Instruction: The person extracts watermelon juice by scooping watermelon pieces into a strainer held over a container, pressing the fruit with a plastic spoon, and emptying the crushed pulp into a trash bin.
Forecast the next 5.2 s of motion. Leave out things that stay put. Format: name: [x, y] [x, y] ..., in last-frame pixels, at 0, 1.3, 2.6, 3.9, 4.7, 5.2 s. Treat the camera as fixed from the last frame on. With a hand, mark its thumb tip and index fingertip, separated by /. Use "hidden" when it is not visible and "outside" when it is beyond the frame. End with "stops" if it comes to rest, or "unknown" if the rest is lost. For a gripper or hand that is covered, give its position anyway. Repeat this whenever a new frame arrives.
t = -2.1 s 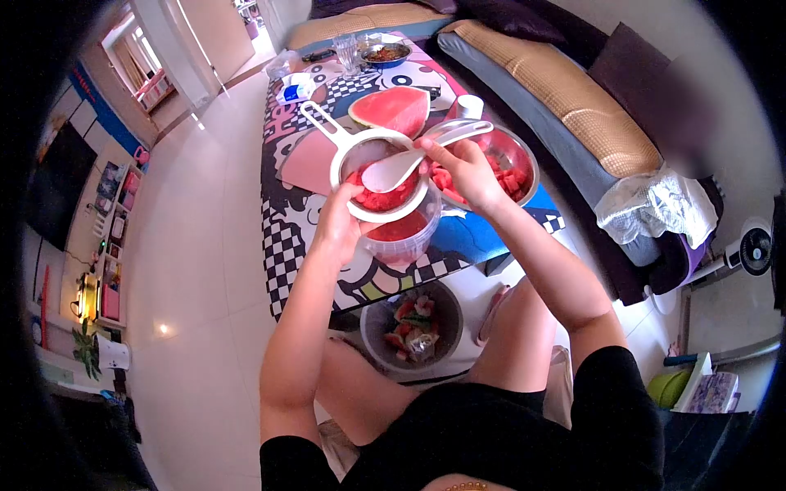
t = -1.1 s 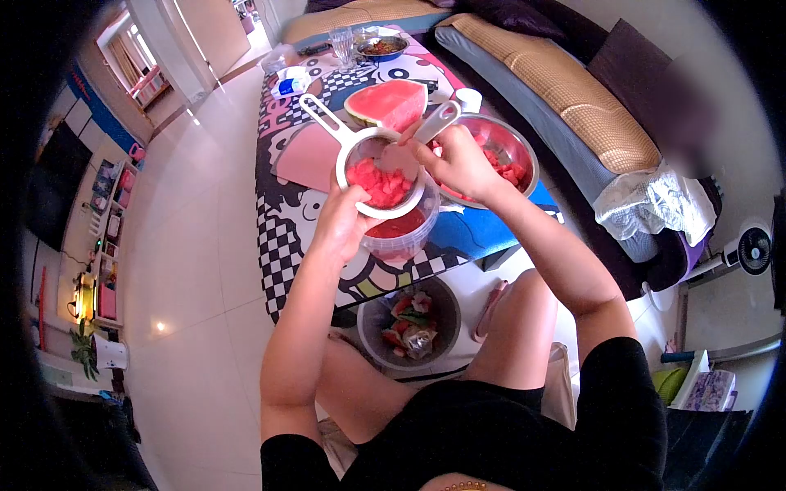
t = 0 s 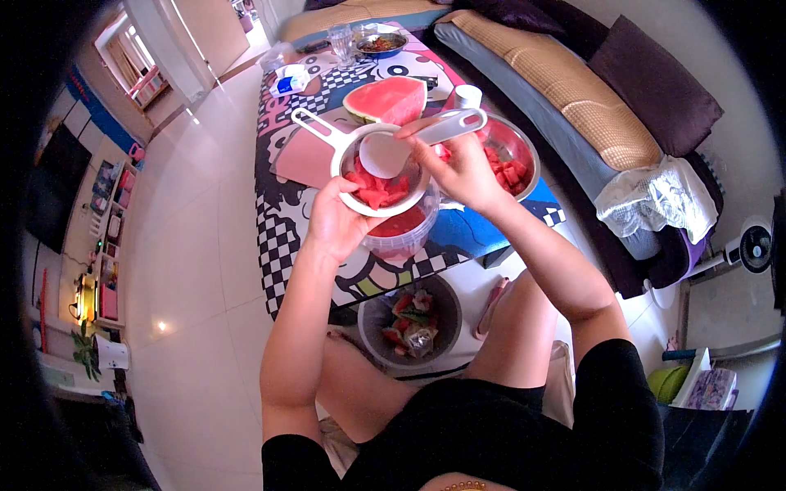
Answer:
white mesh strainer: [381, 169] [384, 166] [385, 161] [381, 163] [366, 159] [372, 151]
white plastic rice spoon: [416, 140] [414, 154] [422, 153] [417, 153] [421, 143] [431, 146]
crushed watermelon pulp: [377, 187] [388, 190] [372, 171] [367, 172] [355, 168] [360, 160]
left hand: [353, 180]/[376, 168] [374, 175]/[378, 166] [380, 174]/[371, 161] [369, 186]/[374, 180] [371, 183]/[362, 166] [384, 173]/[373, 160]
right hand: [413, 143]/[405, 135] [412, 155]/[420, 132] [400, 169]/[393, 148] [399, 149]/[397, 141] [404, 143]/[413, 130] [390, 159]/[391, 148]

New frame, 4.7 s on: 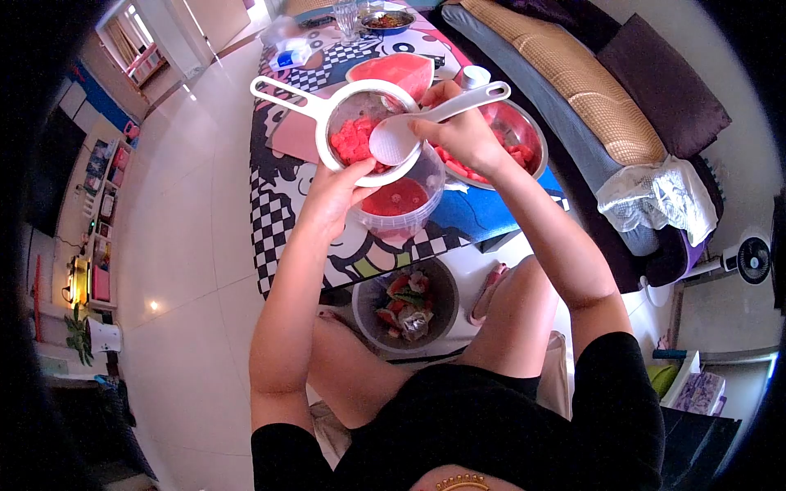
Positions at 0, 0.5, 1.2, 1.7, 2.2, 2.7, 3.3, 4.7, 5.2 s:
white mesh strainer: [370, 133] [377, 125] [373, 127] [371, 127] [384, 133] [386, 135] [383, 132] [384, 132] [380, 125]
white plastic rice spoon: [430, 119] [440, 123] [442, 119] [437, 112] [409, 121] [430, 127] [428, 116] [430, 126] [428, 119]
crushed watermelon pulp: [357, 142] [363, 134] [360, 136] [365, 142] [382, 147] [391, 155] [383, 153] [372, 145] [370, 141]
left hand: [374, 158]/[365, 141] [388, 149]/[377, 135] [385, 147]/[368, 129] [361, 136]/[371, 137] [391, 162]/[390, 146] [393, 165]/[385, 146] [386, 146]/[382, 141] [385, 153]/[377, 137] [383, 145]/[369, 129]
right hand: [411, 118]/[422, 106] [396, 133]/[397, 122] [402, 135]/[402, 118] [402, 122]/[422, 95] [392, 119]/[378, 107] [413, 137]/[393, 129] [395, 143]/[403, 112] [398, 152]/[394, 138] [398, 141]/[394, 130]

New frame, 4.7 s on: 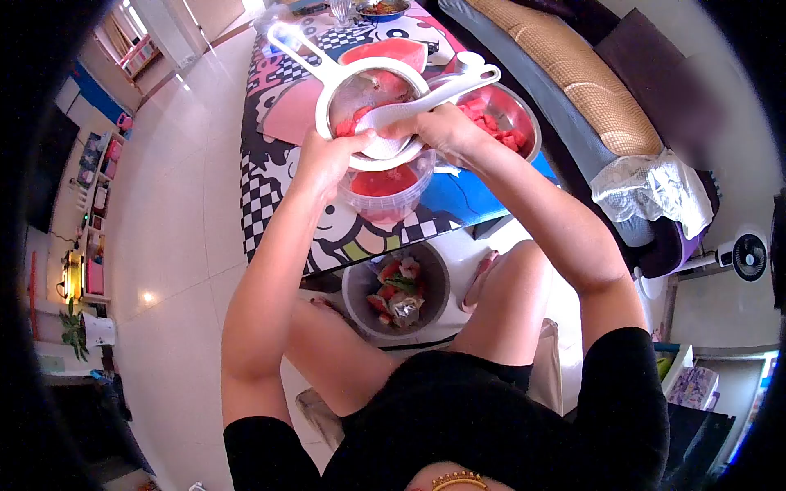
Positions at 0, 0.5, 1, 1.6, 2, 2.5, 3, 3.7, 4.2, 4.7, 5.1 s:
white plastic rice spoon: [420, 107] [419, 99] [421, 99] [412, 98] [408, 91] [408, 122] [402, 154] [429, 118] [431, 112] stops
crushed watermelon pulp: [361, 125] [359, 122] [359, 119] [354, 130] [358, 141] [362, 138] [361, 122] [366, 114] [370, 118] stops
left hand: [374, 133]/[366, 118] [372, 125]/[358, 110] [372, 126]/[358, 113] [368, 137]/[366, 128] [343, 119]/[366, 124] [340, 116]/[368, 116] [363, 128]/[368, 127] [374, 120]/[370, 121] [381, 127]/[374, 121] stops
right hand: [387, 132]/[384, 119] [387, 121]/[383, 110] [384, 125]/[381, 103] [397, 103]/[402, 82] [406, 90]/[399, 83] [395, 132]/[417, 116] [388, 170]/[390, 147] [394, 121]/[400, 106] [404, 116]/[405, 107] stops

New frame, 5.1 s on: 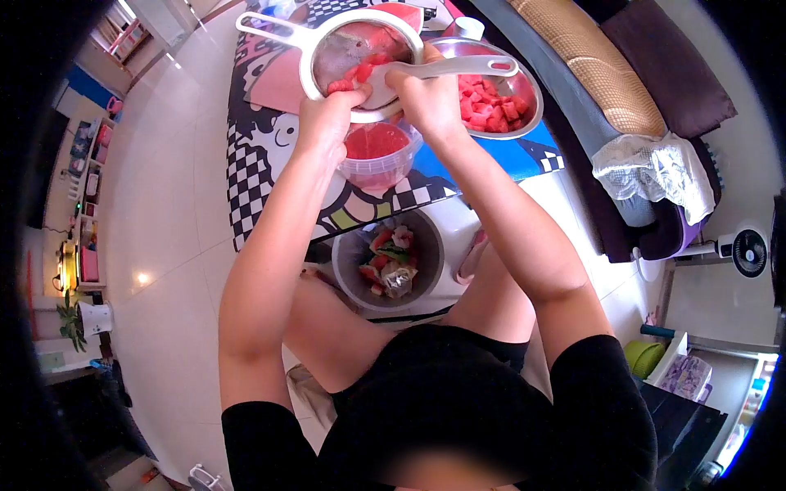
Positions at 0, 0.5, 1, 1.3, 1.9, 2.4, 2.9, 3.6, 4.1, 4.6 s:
white mesh strainer: [361, 65] [361, 69] [360, 65] [359, 70] [369, 74] [371, 206] [373, 255] [394, 256] stops
white plastic rice spoon: [430, 70] [443, 59] [465, 23] [481, 68] [455, 104] stops
crushed watermelon pulp: [362, 76] [371, 85] [373, 80] [367, 85] [378, 94] [379, 226] [370, 261] hidden hidden hidden
left hand: [372, 83]/[365, 80] [356, 77]/[365, 82] [348, 87]/[357, 87] [345, 95]/[353, 90] [342, 98]/[355, 96] [336, 240]/[350, 222] [359, 277]/[344, 253] [363, 279]/[347, 247] [368, 274]/[337, 246] [381, 282]/[359, 247]
right hand: [391, 70]/[398, 68] [407, 57]/[425, 35] [410, 16]/outside [461, 64]/[483, 58] [474, 90]/[482, 69] [455, 217]/[444, 208] [423, 249]/[412, 265] [423, 266]/[417, 266] stops

